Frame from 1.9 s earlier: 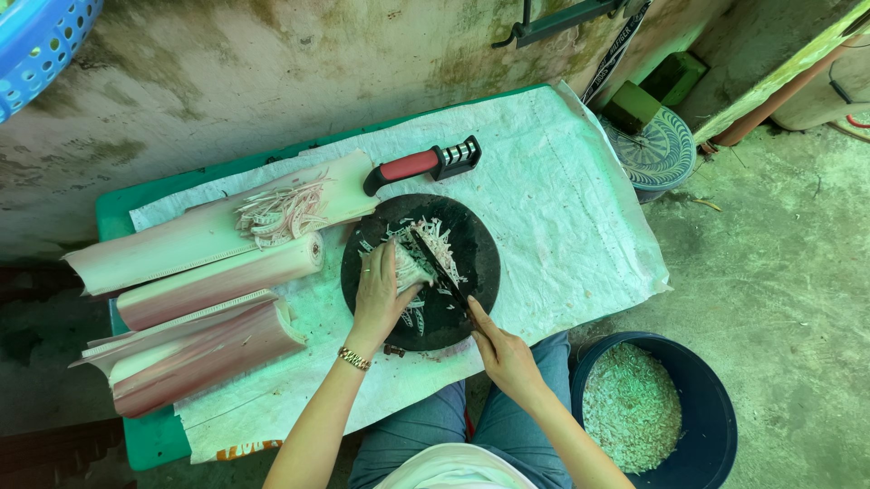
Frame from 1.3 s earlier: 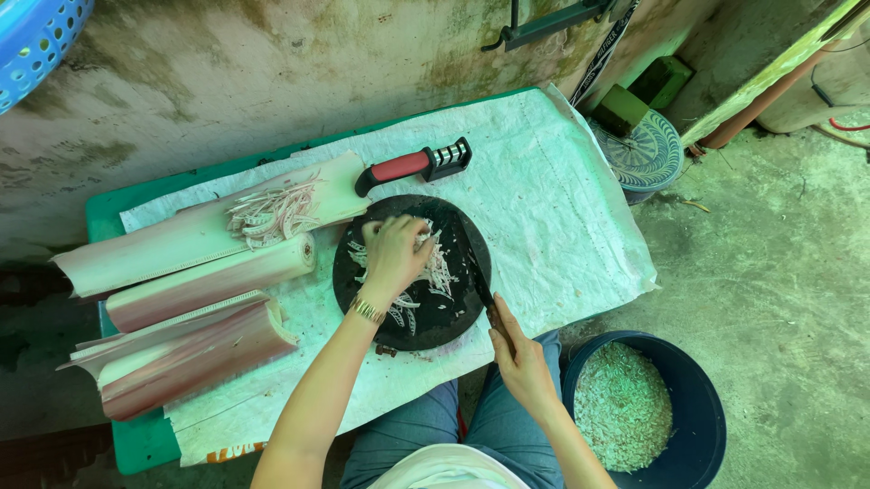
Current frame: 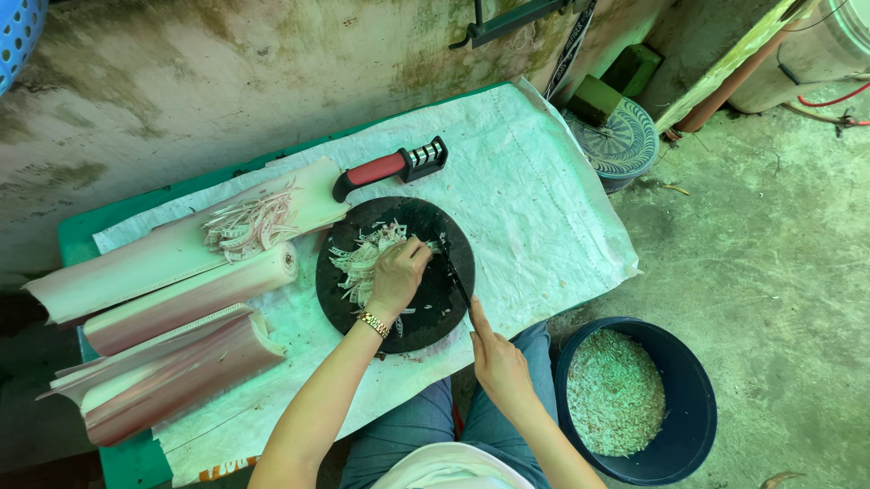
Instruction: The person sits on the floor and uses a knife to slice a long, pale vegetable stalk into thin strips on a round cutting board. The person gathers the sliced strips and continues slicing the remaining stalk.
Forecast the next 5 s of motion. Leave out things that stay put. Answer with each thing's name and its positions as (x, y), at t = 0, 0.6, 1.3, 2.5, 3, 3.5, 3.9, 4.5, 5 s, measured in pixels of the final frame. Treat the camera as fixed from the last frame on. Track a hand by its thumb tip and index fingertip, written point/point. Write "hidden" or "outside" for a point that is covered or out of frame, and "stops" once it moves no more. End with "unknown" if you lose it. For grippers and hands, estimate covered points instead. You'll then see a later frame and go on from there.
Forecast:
dark-bladed kitchen knife: (458, 283) (453, 277) (453, 276) (455, 273) (433, 274) (436, 272) (434, 273) (422, 288) (423, 292)
left hand: (426, 257)/(425, 255) (426, 259)/(429, 253) (421, 260)/(425, 256) (378, 260)/(371, 254) (385, 249)/(374, 244) (396, 243)/(385, 234) (375, 264)/(360, 258) (378, 262)/(372, 256) (382, 265)/(375, 258)
right hand: (473, 340)/(475, 299) (468, 333)/(468, 292) (470, 326)/(470, 287) (466, 319)/(464, 279) (454, 330)/(451, 288) (454, 327)/(453, 286) (454, 327)/(452, 286) (449, 349)/(442, 308) (457, 352)/(449, 310)

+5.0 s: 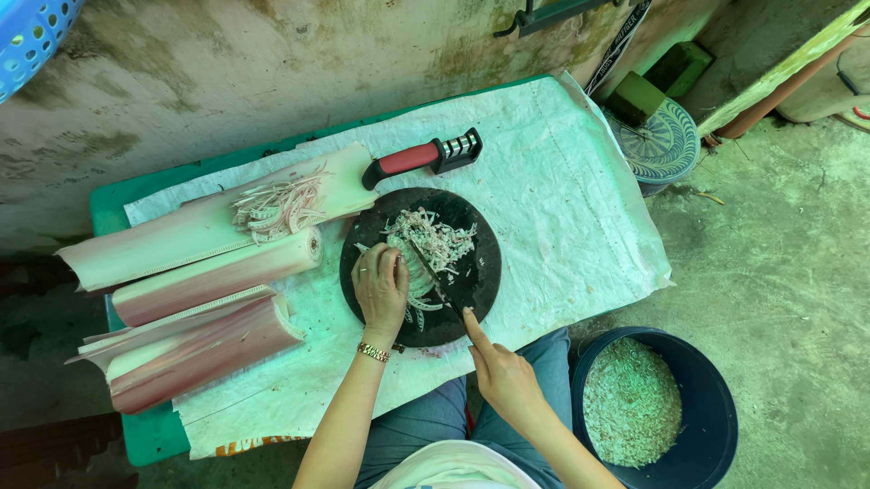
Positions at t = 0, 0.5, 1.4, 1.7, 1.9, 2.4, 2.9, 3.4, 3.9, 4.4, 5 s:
dark-bladed kitchen knife: (443, 291) (449, 286) (453, 277) (476, 286) (483, 286) (440, 283) (432, 285) (436, 288) (428, 278) stops
left hand: (403, 260)/(397, 252) (404, 262)/(396, 254) (404, 266)/(399, 258) (449, 279)/(451, 270) (448, 271)/(446, 266) (389, 258)/(382, 245) (394, 256)/(389, 250) (396, 258)/(391, 252) (399, 260)/(395, 252) (395, 262)/(388, 254) (395, 262)/(388, 255)
right hand: (474, 354)/(469, 311) (477, 350)/(473, 307) (473, 342)/(475, 299) (489, 340)/(496, 299) (493, 343)/(502, 303) (467, 349)/(468, 304) (460, 352)/(457, 309) (458, 332)/(454, 291) (456, 339)/(447, 297) (466, 340)/(456, 299) (464, 328)/(453, 287)

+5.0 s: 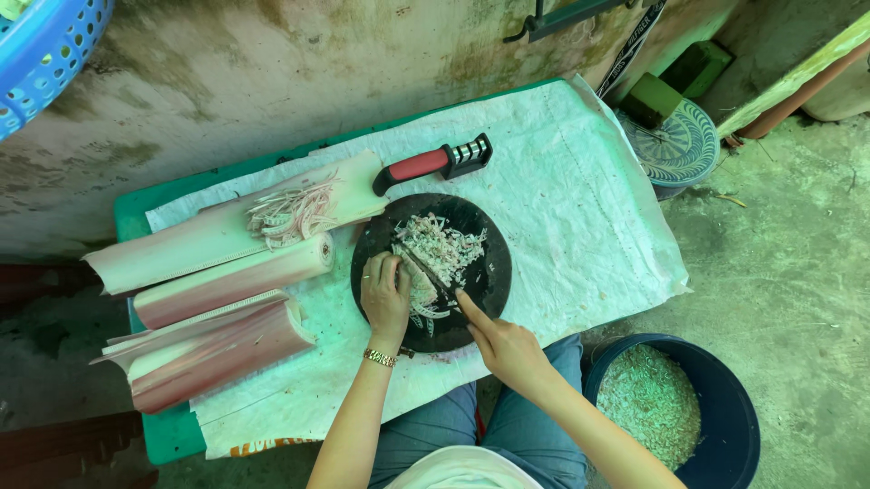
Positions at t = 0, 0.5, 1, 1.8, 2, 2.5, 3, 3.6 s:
bunch of thin pale vegetable strips: (419, 287) (418, 287) (426, 289) (426, 296) (427, 297) (429, 302) (421, 298) (424, 293)
right hand: (473, 332)/(462, 291) (463, 328)/(446, 291) (484, 341)/(473, 301) (494, 346)/(475, 305) (478, 332)/(461, 294) (493, 343)/(468, 304) (488, 336)/(475, 300) (491, 340)/(484, 300)

